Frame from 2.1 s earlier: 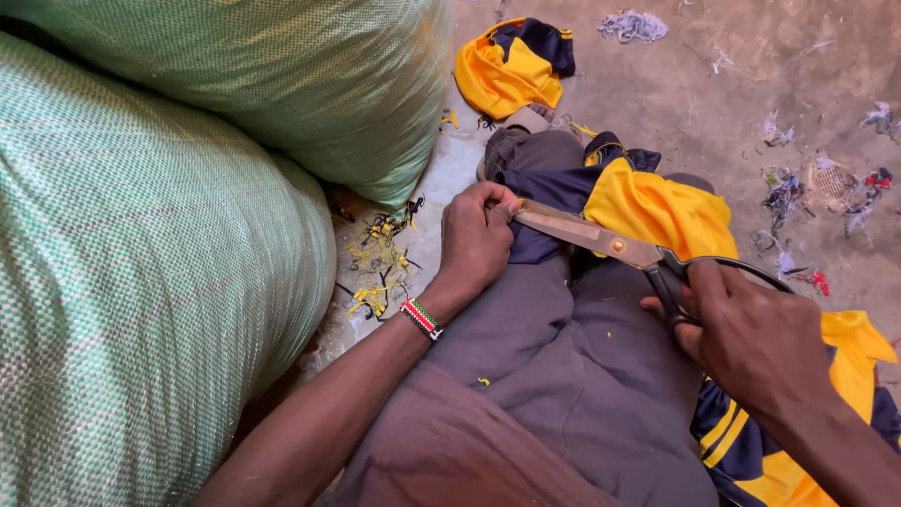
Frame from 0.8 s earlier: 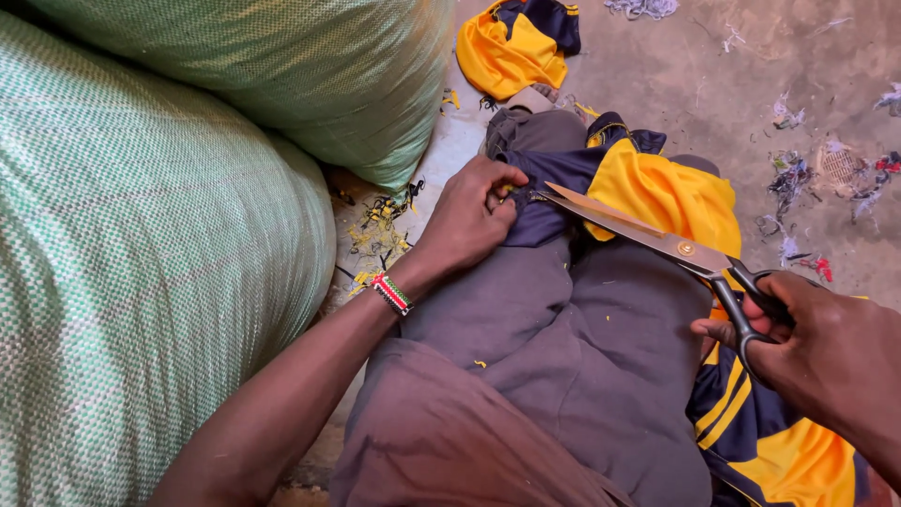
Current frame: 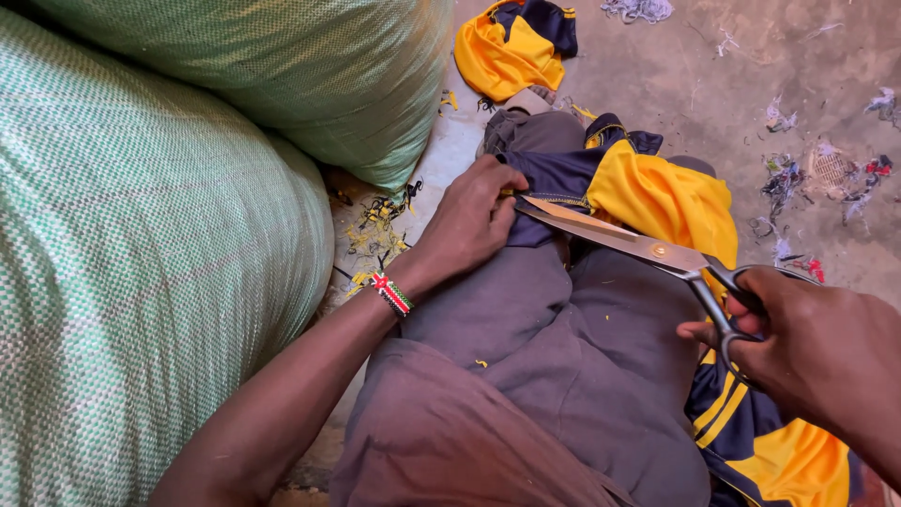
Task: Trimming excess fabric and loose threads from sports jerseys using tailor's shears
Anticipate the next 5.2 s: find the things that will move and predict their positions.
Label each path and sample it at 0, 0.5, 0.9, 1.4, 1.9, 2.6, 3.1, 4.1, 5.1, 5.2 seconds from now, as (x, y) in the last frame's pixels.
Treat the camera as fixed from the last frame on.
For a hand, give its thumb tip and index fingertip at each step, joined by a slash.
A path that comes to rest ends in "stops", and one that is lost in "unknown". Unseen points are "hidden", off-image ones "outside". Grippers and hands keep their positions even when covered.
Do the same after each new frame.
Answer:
black-handled tailor's shears: (670, 255) (687, 260) (662, 242) (681, 211) (580, 161) (652, 236) (637, 205) (623, 112) (598, 112) (596, 115)
yellow and navy jersey: (622, 186) (622, 188) (623, 186) (609, 186) (609, 190) (607, 187) (595, 188) (604, 196) stops
left hand: (508, 203)/(519, 191) (507, 201)/(509, 196) (501, 199)/(511, 196) (419, 185)/(405, 121) (502, 225)/(494, 209) (498, 190)/(504, 193) (494, 226)/(486, 220) (544, 191)/(563, 165) (532, 182)/(536, 190) (532, 179)/(536, 189)
right hand: (700, 338)/(765, 336) (706, 348)/(769, 338) (689, 328)/(762, 324) (688, 292)/(749, 286) (569, 250)/(599, 252) (663, 308)/(702, 300) (625, 280)/(650, 274) (596, 184)/(608, 183) (578, 183)/(587, 185) (578, 182)/(587, 184)

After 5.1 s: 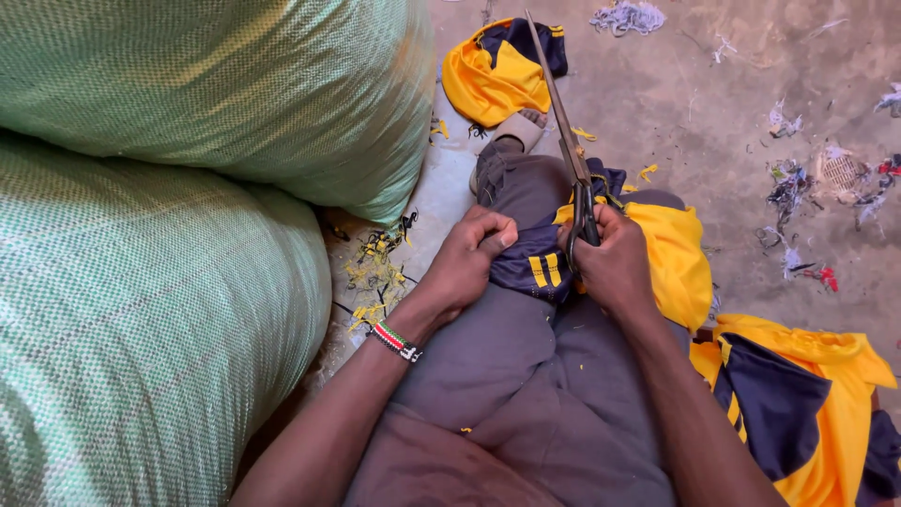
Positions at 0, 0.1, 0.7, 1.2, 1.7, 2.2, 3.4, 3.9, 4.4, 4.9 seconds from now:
black-handled tailor's shears: (576, 161) (575, 163) (627, 267) (646, 287) (638, 285) (616, 292) (660, 307) (649, 305) (666, 304) (655, 307)
left hand: (511, 236)/(516, 244) (511, 233)/(516, 243) (487, 235)/(490, 234) (485, 241)/(490, 243) (477, 234)/(481, 236) (466, 234)/(473, 234) (491, 247)/(495, 247) (479, 239)/(483, 244) (470, 245)/(490, 227) (483, 242)/(487, 237)
right hand: (561, 232)/(570, 234) (560, 231)/(570, 233) (643, 345)/(699, 329) (690, 370)/(736, 348) (666, 370)/(727, 361) (689, 378)/(693, 357) (669, 399)/(729, 397) (670, 392)/(723, 388) (687, 395)/(742, 390) (704, 399)/(721, 390)

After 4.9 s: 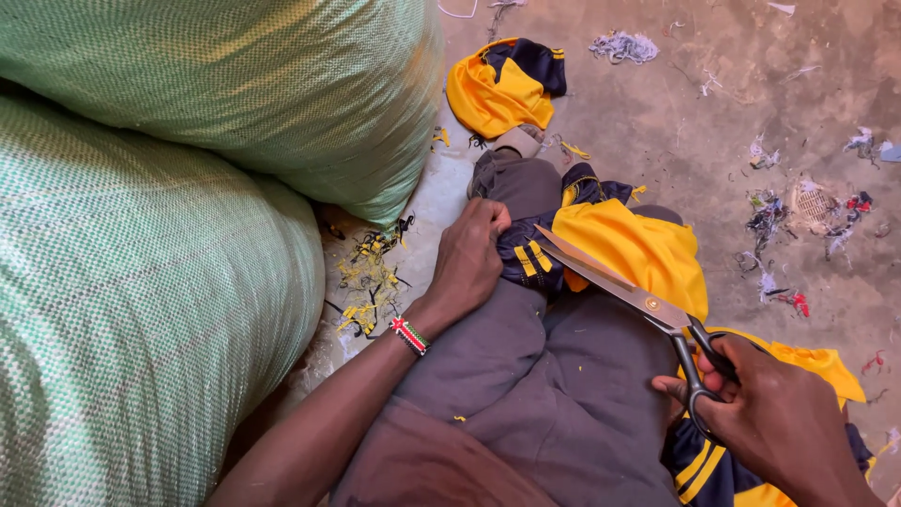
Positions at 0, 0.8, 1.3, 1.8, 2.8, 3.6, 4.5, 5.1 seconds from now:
black-handled tailor's shears: (657, 308) (634, 295) (645, 287) (648, 273) (625, 166) (695, 317) (649, 298) (635, 312)
yellow and navy jersey: (602, 239) (605, 243) (611, 240) (603, 227) (673, 222) (667, 210) (638, 210) (624, 204)
left hand: (496, 234)/(501, 230) (491, 235)/(493, 223) (496, 238)/(500, 219) (496, 240)/(502, 219) (607, 203)/(597, 190) (621, 267)/(625, 193) (599, 288)/(601, 218) (583, 268)/(602, 228)
right hand: (702, 398)/(718, 391) (665, 370)/(703, 336) (697, 353)/(732, 324) (748, 338)/(738, 292) (591, 268)/(613, 245) (661, 406)/(701, 402) (622, 381)/(680, 380) (601, 410)/(669, 390)

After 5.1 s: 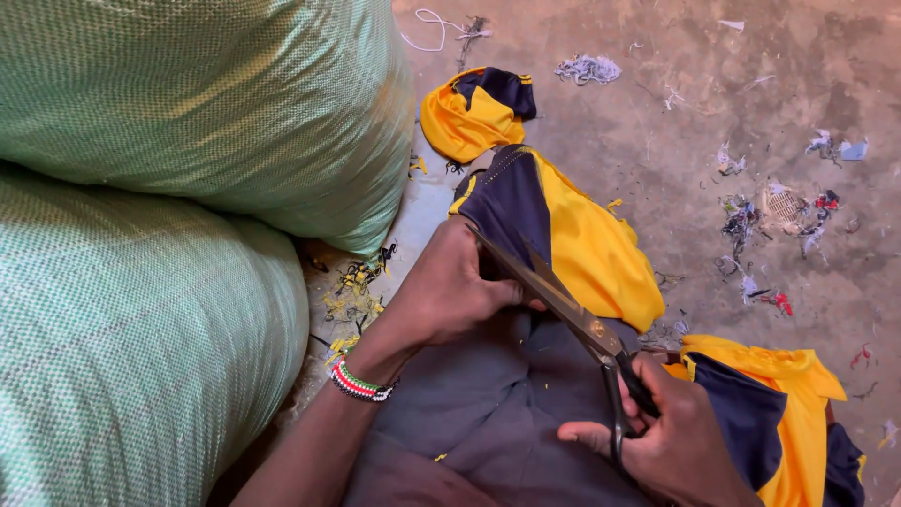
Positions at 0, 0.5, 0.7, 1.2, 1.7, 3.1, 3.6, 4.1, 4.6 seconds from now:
black-handled tailor's shears: (595, 335) (615, 344) (606, 348) (598, 353) (598, 336) (612, 337) (600, 337) (604, 350) (599, 335)
yellow and navy jersey: (560, 237) (571, 249) (575, 255) (572, 260) (578, 259) (579, 255) (584, 250) (573, 244) (569, 236)
left hand: (527, 302)/(541, 262) (525, 301)/(530, 254) (533, 307)/(541, 258) (526, 311)/(521, 249) (537, 308)/(544, 260) (528, 286)/(540, 247) (533, 304)/(548, 286) (521, 293)/(527, 250) (536, 313)/(545, 270)
right hand: (568, 441)/(633, 415) (590, 439)/(646, 439) (572, 449)/(634, 433) (568, 457)/(626, 442) (566, 441)/(631, 423) (583, 428)/(646, 429) (562, 433)/(630, 413) (575, 439)/(636, 434) (576, 425)/(641, 422)

